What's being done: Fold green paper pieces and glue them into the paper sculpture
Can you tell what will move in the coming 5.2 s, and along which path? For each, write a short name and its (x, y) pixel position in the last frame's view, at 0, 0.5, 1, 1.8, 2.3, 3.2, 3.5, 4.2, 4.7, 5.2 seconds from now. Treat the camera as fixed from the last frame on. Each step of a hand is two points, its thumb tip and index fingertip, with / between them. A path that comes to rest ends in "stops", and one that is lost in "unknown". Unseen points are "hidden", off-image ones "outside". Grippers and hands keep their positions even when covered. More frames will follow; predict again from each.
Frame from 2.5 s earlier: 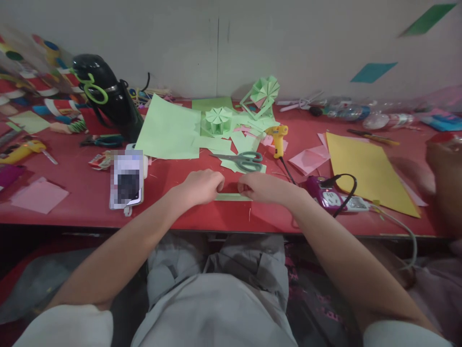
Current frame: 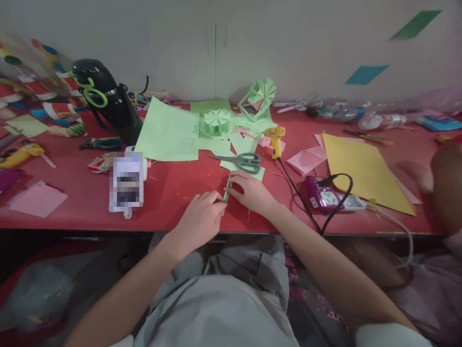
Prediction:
yellow hot glue gun: (275, 136) (275, 136) (275, 136) (275, 136) (275, 136) (275, 136) (279, 134) (260, 174) (255, 172) (255, 176)
left hand: (221, 208)/(226, 212) (230, 209)/(231, 173) (230, 211)/(231, 173) (227, 213)/(235, 175) (227, 214)/(234, 176) (227, 214)/(232, 172) stops
right hand: (227, 187)/(226, 183) (227, 190)/(224, 185) (233, 192)/(228, 188) (230, 196)/(226, 191) (232, 197)/(227, 192) (278, 146)/(282, 143) (270, 145)/(276, 146) (252, 185)/(259, 193) (248, 184)/(259, 191) (248, 187)/(263, 195)

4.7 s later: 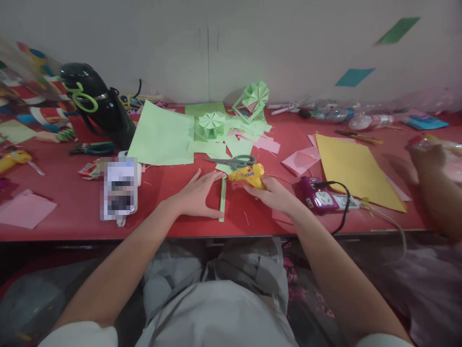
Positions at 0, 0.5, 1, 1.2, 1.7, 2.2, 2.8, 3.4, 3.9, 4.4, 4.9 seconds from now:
yellow hot glue gun: (250, 174) (251, 178) (251, 187) (252, 191) (254, 202) (255, 211) (256, 219) (291, 152) (278, 143) stops
right hand: (244, 186)/(255, 194) (244, 190)/(259, 197) (246, 199)/(253, 207) (247, 204)/(255, 211) (248, 213)/(266, 223) (251, 221)/(269, 233) (253, 231)/(275, 242) (279, 163)/(289, 170) (268, 153)/(279, 149) (239, 189)/(226, 188) (233, 209)/(219, 203)

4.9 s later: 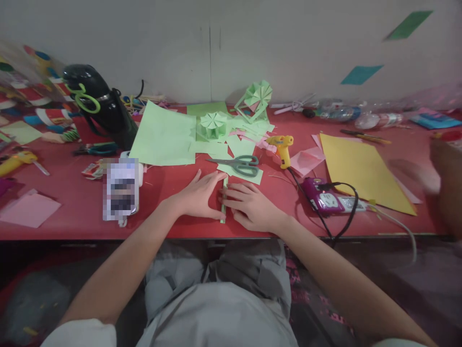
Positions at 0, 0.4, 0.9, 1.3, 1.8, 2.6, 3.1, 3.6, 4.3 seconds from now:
right hand: (234, 210)/(220, 204) (233, 213)/(220, 203) (232, 216)/(221, 201) (232, 217)/(221, 200) (233, 220)/(221, 200) (235, 218)/(225, 200) (239, 212)/(228, 200) (240, 213)/(228, 200) (242, 214)/(232, 202)

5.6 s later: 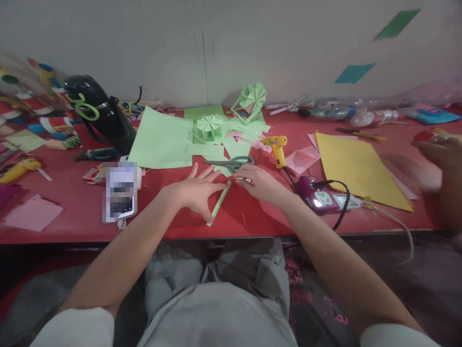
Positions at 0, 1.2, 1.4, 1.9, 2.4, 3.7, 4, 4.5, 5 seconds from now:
narrow folded green paper strip: (219, 202) (217, 196) (217, 196) (220, 195) (221, 192) stops
left hand: (213, 221)/(227, 186) (196, 197)/(200, 200) (195, 198)/(199, 200) (197, 196)/(198, 201) (198, 192)/(201, 194) (224, 208)/(222, 187) stops
right hand: (239, 180)/(230, 179) (244, 188)/(241, 191) (244, 189)/(242, 191) (246, 190)/(242, 192) (243, 190)/(240, 192) (246, 194)/(243, 197) (246, 195)/(243, 198) (244, 198)/(239, 195) (234, 209)/(225, 191)

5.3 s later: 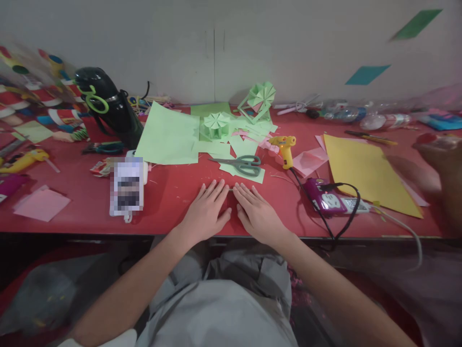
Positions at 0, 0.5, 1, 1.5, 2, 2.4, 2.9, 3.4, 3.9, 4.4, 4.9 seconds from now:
small green paper rectangle: (243, 147) (243, 147) (243, 147) (243, 147) (243, 147) (243, 147) (243, 147) (241, 143) (248, 124) (253, 138) (250, 141)
left hand: (229, 209)/(229, 187) (228, 209)/(229, 188) (229, 210)/(230, 187) (230, 210)/(230, 189) (229, 210)/(230, 188) (229, 209)/(231, 188) (227, 210)/(232, 186) (202, 149)/(206, 146) (217, 158)/(220, 159) (224, 188)/(225, 191) (223, 184)/(223, 189)
right hand: (241, 207)/(231, 189) (241, 207)/(232, 190) (241, 209)/(232, 191) (241, 209)/(234, 189) (244, 206)/(236, 186) (247, 203)/(240, 188) (250, 200)/(245, 180) (246, 146)/(247, 144) (245, 133)/(247, 133) (246, 143)/(246, 144) (244, 145)/(244, 145)

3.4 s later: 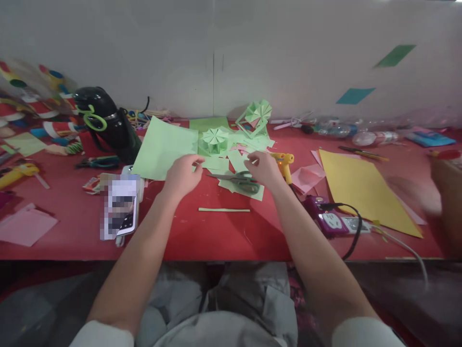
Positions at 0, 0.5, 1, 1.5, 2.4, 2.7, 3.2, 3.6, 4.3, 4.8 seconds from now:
small green paper rectangle: (240, 160) (247, 142) (252, 157) (249, 160) (234, 184) (228, 179) (229, 179) (225, 183) (222, 186) (225, 179)
left hand: (201, 167)/(206, 164) (217, 176)/(220, 177) (224, 208)/(224, 211) (223, 204)/(222, 208) (225, 180)/(222, 160) (220, 169)/(217, 168) (218, 173)/(220, 169) (221, 177)/(219, 176) (222, 177)/(223, 175) (217, 175)/(220, 172)
right hand: (245, 164)/(246, 161) (244, 151)/(246, 150) (245, 162)/(246, 162) (244, 165)/(243, 164) (238, 181)/(234, 184) (232, 179)/(232, 179) (235, 174)/(234, 174) (234, 178)/(232, 176) (234, 177)/(230, 172) (236, 173)/(232, 172)

